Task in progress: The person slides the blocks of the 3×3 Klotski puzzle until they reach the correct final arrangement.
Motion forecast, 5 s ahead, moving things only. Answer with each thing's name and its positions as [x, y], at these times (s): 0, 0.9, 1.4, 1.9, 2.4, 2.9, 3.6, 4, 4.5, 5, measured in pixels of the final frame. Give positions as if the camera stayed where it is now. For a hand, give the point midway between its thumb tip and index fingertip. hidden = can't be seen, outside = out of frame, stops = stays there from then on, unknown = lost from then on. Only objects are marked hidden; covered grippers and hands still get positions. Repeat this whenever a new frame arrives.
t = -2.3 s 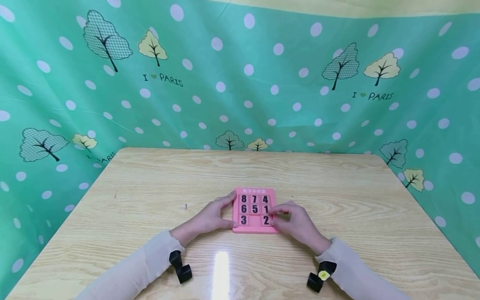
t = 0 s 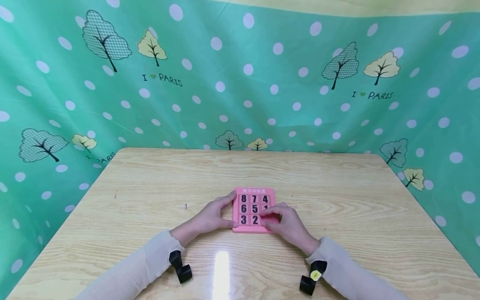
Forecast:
pink tile number 1: [265, 208] [266, 209] [266, 209] [266, 210] [266, 211] [266, 214] [266, 218] stops
right hand: [260, 221] [268, 211] [269, 210] [269, 211] [269, 212] [269, 215] [269, 219] [270, 221] [269, 221] [268, 206]

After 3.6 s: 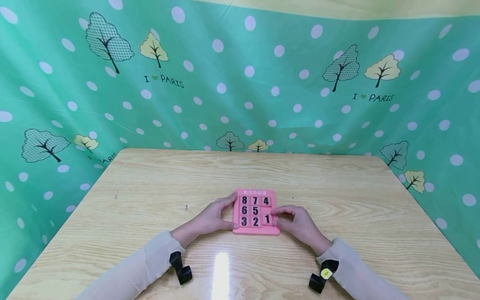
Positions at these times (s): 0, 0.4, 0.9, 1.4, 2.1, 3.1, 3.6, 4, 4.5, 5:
pink tile number 4: [266, 201] [266, 201] [266, 201] [266, 201] [266, 201] [267, 205] [267, 211] stops
right hand: [270, 220] [271, 222] [270, 223] [269, 207] [267, 201] [269, 206] [269, 210] [269, 210] [258, 201] [250, 199]

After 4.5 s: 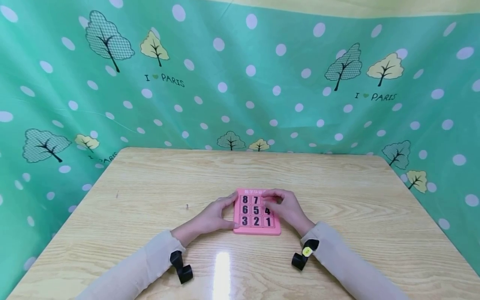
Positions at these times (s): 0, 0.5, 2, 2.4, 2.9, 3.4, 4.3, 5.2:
pink tile number 7: [256, 200] [256, 200] [256, 199] [256, 200] [257, 200] [261, 200] [267, 200] hidden
right hand: [260, 201] [251, 199] [248, 200] [248, 200] [248, 200] [253, 200] [259, 201] [246, 198]

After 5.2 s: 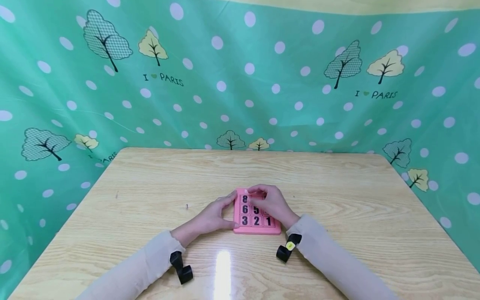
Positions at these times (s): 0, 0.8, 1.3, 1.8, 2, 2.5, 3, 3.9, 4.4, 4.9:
pink tile number 8: [245, 198] [245, 199] [245, 199] [245, 199] [245, 199] [249, 199] [254, 199] stops
right hand: [245, 198] [238, 198] [237, 198] [236, 198] [236, 198] [241, 199] [245, 199] [247, 201] [246, 208] [245, 210]

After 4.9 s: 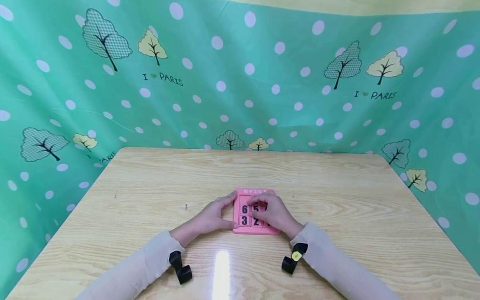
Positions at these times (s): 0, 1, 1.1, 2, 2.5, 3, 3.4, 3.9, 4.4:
pink tile number 6: [245, 209] [244, 202] stops
pink tile number 3: [245, 220] [245, 220] [245, 220] [245, 220] [245, 220] [244, 220] [244, 219] [245, 211] [244, 210]
right hand: [245, 210] [245, 203] [245, 202] [246, 213] [247, 223] [246, 223] [245, 220] [244, 211] [245, 212]

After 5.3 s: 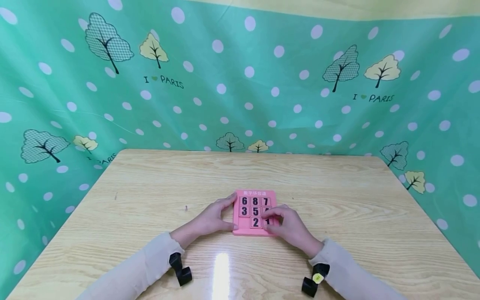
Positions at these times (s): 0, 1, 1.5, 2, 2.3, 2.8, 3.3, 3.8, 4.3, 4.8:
pink tile number 2: [256, 223] [248, 223] [244, 222] stops
pink tile number 1: [268, 223] [260, 222] [261, 222] [261, 222] [261, 222] [261, 222] [258, 222] stops
right hand: [261, 224] [251, 225] [247, 224] [255, 223] [262, 223] [263, 224] [262, 224] [261, 222] [268, 214] [268, 214]

